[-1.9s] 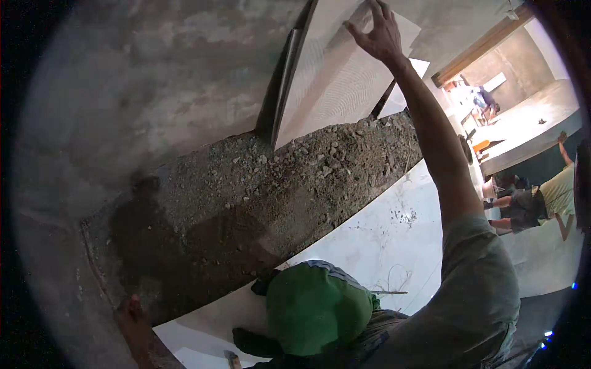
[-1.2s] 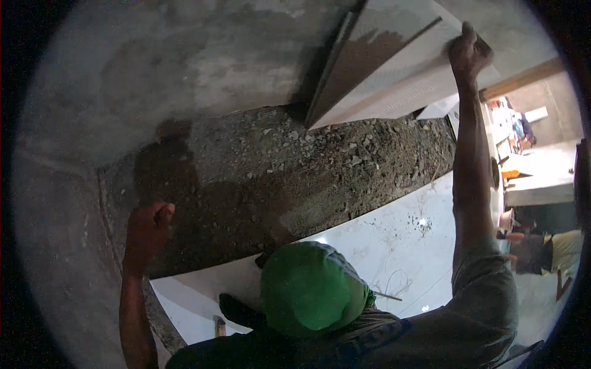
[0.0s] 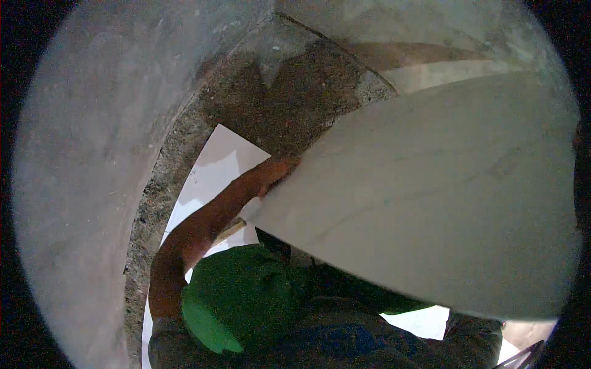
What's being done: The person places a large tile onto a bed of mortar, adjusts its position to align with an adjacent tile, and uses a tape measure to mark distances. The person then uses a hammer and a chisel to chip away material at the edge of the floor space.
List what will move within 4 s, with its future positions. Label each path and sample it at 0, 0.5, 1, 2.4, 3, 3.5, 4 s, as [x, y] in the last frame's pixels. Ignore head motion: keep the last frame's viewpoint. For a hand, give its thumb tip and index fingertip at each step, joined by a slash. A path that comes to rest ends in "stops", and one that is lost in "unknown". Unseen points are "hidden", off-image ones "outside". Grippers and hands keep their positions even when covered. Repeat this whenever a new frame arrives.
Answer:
large white marbled tile: [420, 189] [391, 163] [341, 159] [322, 138] [309, 113] [307, 115] [305, 139]
left hand: [302, 158]/[302, 168] [254, 151]/[247, 170] [221, 122]/[213, 111] [211, 82]/[186, 95] [225, 73]/[218, 75] [237, 72]/[231, 74] [221, 83]/[225, 76]
right hand: [528, 177]/[540, 180] [476, 201]/[483, 196] [462, 181]/[462, 176] [418, 181]/[410, 175] [374, 169]/[376, 169] [383, 168]/[385, 164] [377, 176]/[379, 169]

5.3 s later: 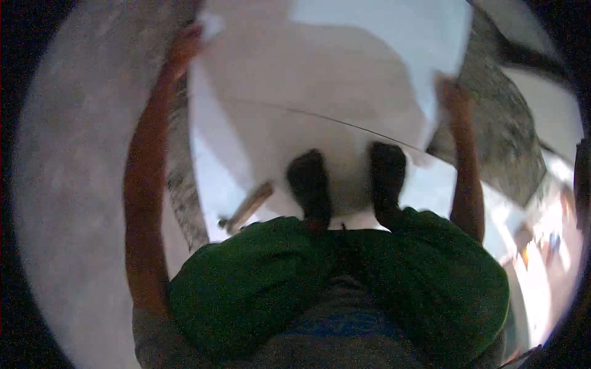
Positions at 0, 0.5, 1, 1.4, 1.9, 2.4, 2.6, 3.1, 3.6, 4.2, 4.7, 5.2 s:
large white marbled tile: [332, 51] [314, 31] [319, 28] [334, 39] [334, 34] [330, 36] [330, 42] [335, 21] [340, 18] [330, 37] [328, 45] [331, 47]
left hand: [209, 35]/[206, 31] [205, 69]/[200, 81] [207, 75]/[205, 81] [189, 85]/[191, 77] [177, 81]/[176, 77] [173, 75]/[175, 74] [173, 78]/[180, 74] [189, 83]/[190, 77] [189, 83]/[188, 79] [188, 87]/[185, 77] [186, 88]/[184, 81] [183, 88]/[183, 81]
right hand: [445, 90]/[443, 83] [455, 83]/[448, 80] [459, 82]/[455, 79] [440, 97]/[438, 95] [421, 123]/[421, 126] [419, 122]/[420, 125] [420, 126]/[419, 127] [419, 133]/[421, 129] [416, 130]/[423, 129] [419, 137]/[421, 130] [415, 135]/[418, 131] [430, 118]/[429, 114]

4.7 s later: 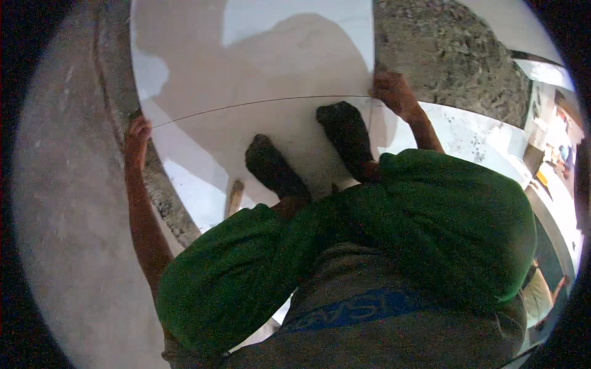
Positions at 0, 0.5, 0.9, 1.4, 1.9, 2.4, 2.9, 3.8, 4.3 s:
large white marbled tile: [251, 42] [253, 42] [250, 34] [258, 43] [258, 44] [257, 53] [259, 58] [259, 51] [257, 44]
left hand: [150, 125]/[148, 120] [149, 126]/[148, 120] [153, 122]/[154, 117] [151, 123]/[154, 115] [148, 124]/[147, 120] [149, 117]/[152, 113] [132, 118]/[140, 116] [152, 110]/[151, 112] [153, 115]/[150, 117]
right hand: [371, 91]/[373, 85] [374, 68]/[375, 65] [368, 16]/[371, 21] [364, 16]/[375, 23] [367, 14]/[378, 27] [367, 11]/[376, 15] [379, 13]/[385, 8] [367, 12]/[376, 17] [367, 18]/[376, 26]

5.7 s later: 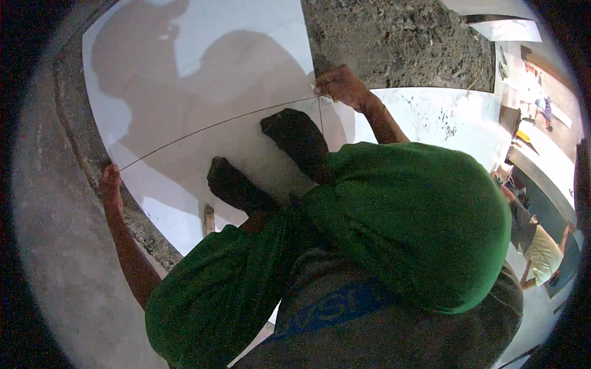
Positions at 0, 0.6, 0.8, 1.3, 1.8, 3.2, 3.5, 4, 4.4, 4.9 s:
large white marbled tile: [194, 55] [188, 59] [200, 48] [183, 59] [176, 60] [188, 62] [199, 52] [190, 52] [175, 57] [174, 55]
left hand: [116, 167]/[116, 164] [116, 171]/[117, 166] [119, 172]/[120, 161] [122, 163]/[129, 154] [131, 160]/[136, 156] [113, 170]/[114, 164] [120, 168]/[123, 164] [126, 168]/[126, 157] [125, 165]/[128, 158] [124, 162]/[129, 157]
right hand: [316, 92]/[317, 88] [316, 92]/[319, 89] [327, 83]/[330, 85] [341, 74]/[346, 80] [346, 75]/[349, 81] [316, 85]/[316, 86] [321, 84]/[327, 88] [332, 80]/[338, 82] [339, 81]/[344, 80] [345, 79]/[346, 75]

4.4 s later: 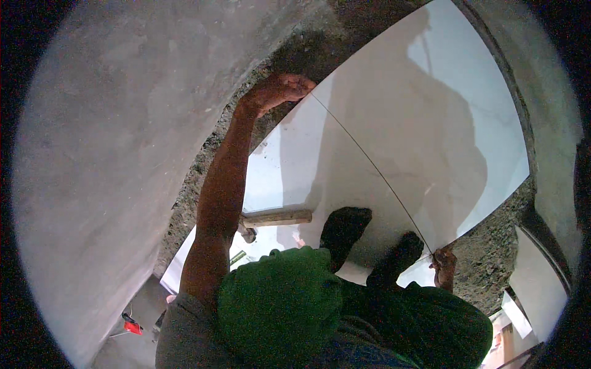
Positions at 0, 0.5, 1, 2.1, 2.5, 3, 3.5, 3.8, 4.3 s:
large white marbled tile: [432, 120] [432, 116] [426, 118] [414, 115] [422, 123] [422, 125] [430, 133] [444, 123] [444, 123]
green measuring tape strip: [237, 257] [237, 257] [237, 257] [237, 257] [237, 257] [237, 257] [237, 257] [237, 257] [212, 283]
left hand: [310, 94]/[313, 90] [310, 89]/[313, 90] [304, 89]/[302, 92] [285, 78]/[287, 67] [295, 81]/[300, 71] [295, 80]/[297, 71] [295, 89]/[298, 80] [319, 177]/[326, 163] [242, 248]/[241, 245]
right hand: [438, 254]/[438, 255] [439, 254]/[440, 251] [438, 251]/[437, 252] [439, 251]/[435, 242] [441, 249]/[438, 245] [440, 249]/[437, 246] [446, 254]/[443, 250] [457, 257]/[455, 251] [448, 250]/[446, 241]

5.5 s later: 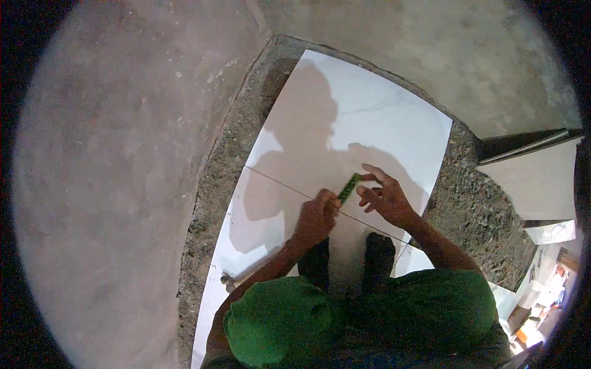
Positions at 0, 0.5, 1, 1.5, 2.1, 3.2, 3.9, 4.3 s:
green measuring tape strip: [347, 190] [346, 232] [341, 203] [387, 121] [373, 91] [371, 89] [368, 88] [349, 140]
left hand: [338, 203]/[332, 202] [326, 247]/[323, 248] [339, 207]/[326, 208] [330, 144]/[329, 135] [266, 180]/[261, 174] stops
right hand: [361, 190]/[366, 170] [463, 172]/[461, 166] [429, 198]/[430, 186] [427, 146]/[426, 145] [416, 114]/[415, 114] [415, 116]/[416, 114] [414, 115]/[415, 112] [406, 155]/[407, 153]

